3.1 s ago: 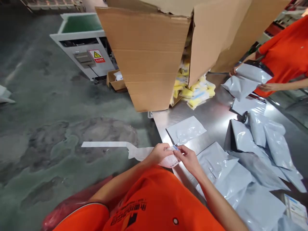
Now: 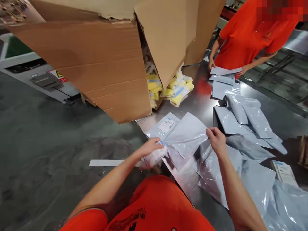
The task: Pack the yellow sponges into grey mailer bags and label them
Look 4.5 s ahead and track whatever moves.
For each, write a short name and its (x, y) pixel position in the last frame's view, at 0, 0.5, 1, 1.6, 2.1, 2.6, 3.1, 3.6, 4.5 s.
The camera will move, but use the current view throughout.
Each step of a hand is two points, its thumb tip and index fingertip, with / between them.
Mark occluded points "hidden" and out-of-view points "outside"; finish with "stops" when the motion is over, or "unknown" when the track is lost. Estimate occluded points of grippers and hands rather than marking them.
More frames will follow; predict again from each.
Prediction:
strip of shipping labels: hidden (153, 147) (159, 162) (158, 154) (160, 155) (162, 155) (153, 163) (156, 168) (141, 167)
grey mailer bag: (186, 137) (170, 133) (153, 129) stops
grey mailer bag: hidden hidden hidden hidden (218, 163) (220, 167) (183, 136) (166, 140) (166, 143)
grey mailer bag: hidden hidden hidden hidden hidden (209, 176) (187, 155) (190, 150) (190, 150)
white shipping label: hidden hidden hidden (168, 142) (172, 132) (158, 125) stops
right hand: (204, 130)/(203, 132) (162, 137)/(164, 129) (168, 152)/(167, 154) (175, 137)/(176, 140) (166, 134)/(174, 125) (221, 157)/(233, 154) (195, 132)/(196, 127) (162, 157)/(164, 156) (173, 136)/(175, 132)

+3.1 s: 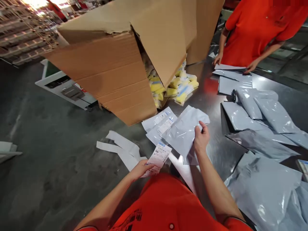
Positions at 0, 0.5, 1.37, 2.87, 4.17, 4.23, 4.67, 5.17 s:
strip of shipping labels: (158, 158) (160, 163) (147, 162) (161, 162) (168, 168) (169, 167) (154, 164) (177, 157)
grey mailer bag: (185, 132) (169, 137) (170, 140) (164, 133) stops
grey mailer bag: (192, 151) (195, 146) (195, 146) (180, 142) (172, 142) stops
white shipping label: hidden hidden (170, 140) (166, 131) stops
white shipping label: hidden hidden hidden hidden hidden (177, 157) (181, 142) (171, 138)
left hand: (156, 165)/(158, 166) (157, 168)/(160, 165) (149, 168)/(151, 168) (161, 175)/(164, 174) (170, 167)/(165, 166) (168, 170)/(164, 167) (148, 165)/(150, 165) (175, 155)/(175, 154)
right hand: (197, 128)/(198, 123) (165, 152)/(168, 152) (177, 133)/(179, 130) (186, 145)/(193, 139) (178, 158)/(179, 162) (185, 152)/(185, 155) (185, 144)/(192, 135) (198, 138)/(205, 129)

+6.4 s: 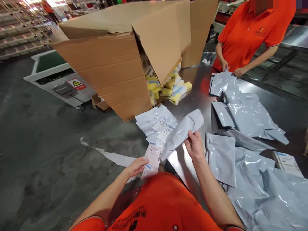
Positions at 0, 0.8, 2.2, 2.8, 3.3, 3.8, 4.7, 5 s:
strip of shipping labels: (152, 160) (158, 163) (156, 140) (157, 137) (156, 155) (156, 162) (147, 155) (163, 141)
grey mailer bag: (183, 133) (178, 140) hidden (167, 131) stops
grey mailer bag: (221, 158) (221, 158) (221, 158) (194, 136) (177, 138) (176, 138) (176, 138) (171, 127)
right hand: (189, 131)/(185, 130) (167, 153)/(168, 156) unknown

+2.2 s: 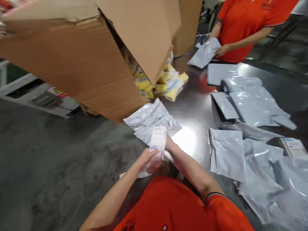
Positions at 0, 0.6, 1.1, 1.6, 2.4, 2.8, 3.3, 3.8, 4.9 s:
strip of shipping labels: (157, 148) (158, 144) (160, 168) (161, 176) (150, 167) (164, 146) (162, 141) (155, 164) (150, 178)
grey mailer bag: (227, 154) (198, 136) (180, 142) (178, 141) (178, 141) (172, 130) (173, 137) stops
grey mailer bag: (253, 132) (253, 132) (253, 132) (253, 132) (253, 132) (253, 132) (240, 123) (183, 144) (183, 152)
left hand: (160, 151)/(160, 152) (160, 143)/(160, 143) (160, 181)/(162, 179) (166, 166)/(164, 164) (150, 171)/(152, 171) (165, 147)/(165, 147) (164, 141)/(164, 140) (157, 170)/(158, 168) (148, 182)/(148, 182)

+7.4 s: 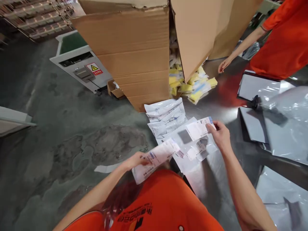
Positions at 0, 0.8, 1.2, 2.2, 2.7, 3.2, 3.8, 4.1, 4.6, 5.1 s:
strip of shipping labels: (155, 160) (168, 147) (173, 163) (184, 164) (173, 167) (164, 155) (167, 143) (173, 139) (172, 139) (159, 150)
grey mailer bag: (190, 145) (198, 145) (205, 156) stops
grey mailer bag: hidden hidden hidden (200, 135) (190, 138) (190, 138) (190, 138) (194, 137) (186, 145) (186, 145)
grey mailer bag: hidden hidden hidden hidden hidden hidden hidden hidden (283, 143) (242, 144)
white shipping label: (200, 128) (204, 154) stops
white shipping label: hidden hidden hidden hidden hidden (192, 140) (200, 130) (202, 133) stops
left hand: (153, 162)/(154, 161) (163, 156)/(162, 159) (172, 164)/(174, 146) (184, 161)/(182, 164) (172, 162)/(170, 165) (159, 164)/(157, 162) (169, 145)/(168, 148) (176, 143)/(175, 146) (176, 142)/(173, 146) (166, 150)/(164, 153)
right hand: (203, 126)/(204, 126) (182, 137)/(183, 130) (194, 142)/(193, 143) (191, 128)/(190, 128) (177, 162)/(178, 164) (200, 128)/(201, 131) (196, 133)/(205, 123) (202, 129)/(210, 125) (260, 138)/(273, 133) unknown

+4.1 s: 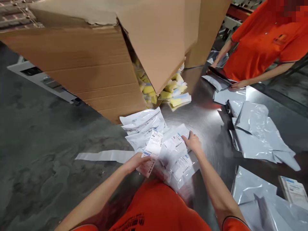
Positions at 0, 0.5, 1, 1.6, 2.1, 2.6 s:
strip of shipping labels: (150, 153) (151, 153) (133, 169) (123, 187) (123, 186) (125, 179)
grey mailer bag: (172, 148) (165, 157) stops
grey mailer bag: hidden (250, 145) (216, 150) (157, 160) (149, 138) (149, 138)
left hand: (152, 157)/(153, 160) (154, 156)/(153, 159) (139, 168)/(141, 170) (126, 185)/(131, 184) (125, 202)/(131, 201) (123, 186)/(134, 159)
right hand: (182, 137)/(189, 132) (232, 141)/(242, 136) unknown

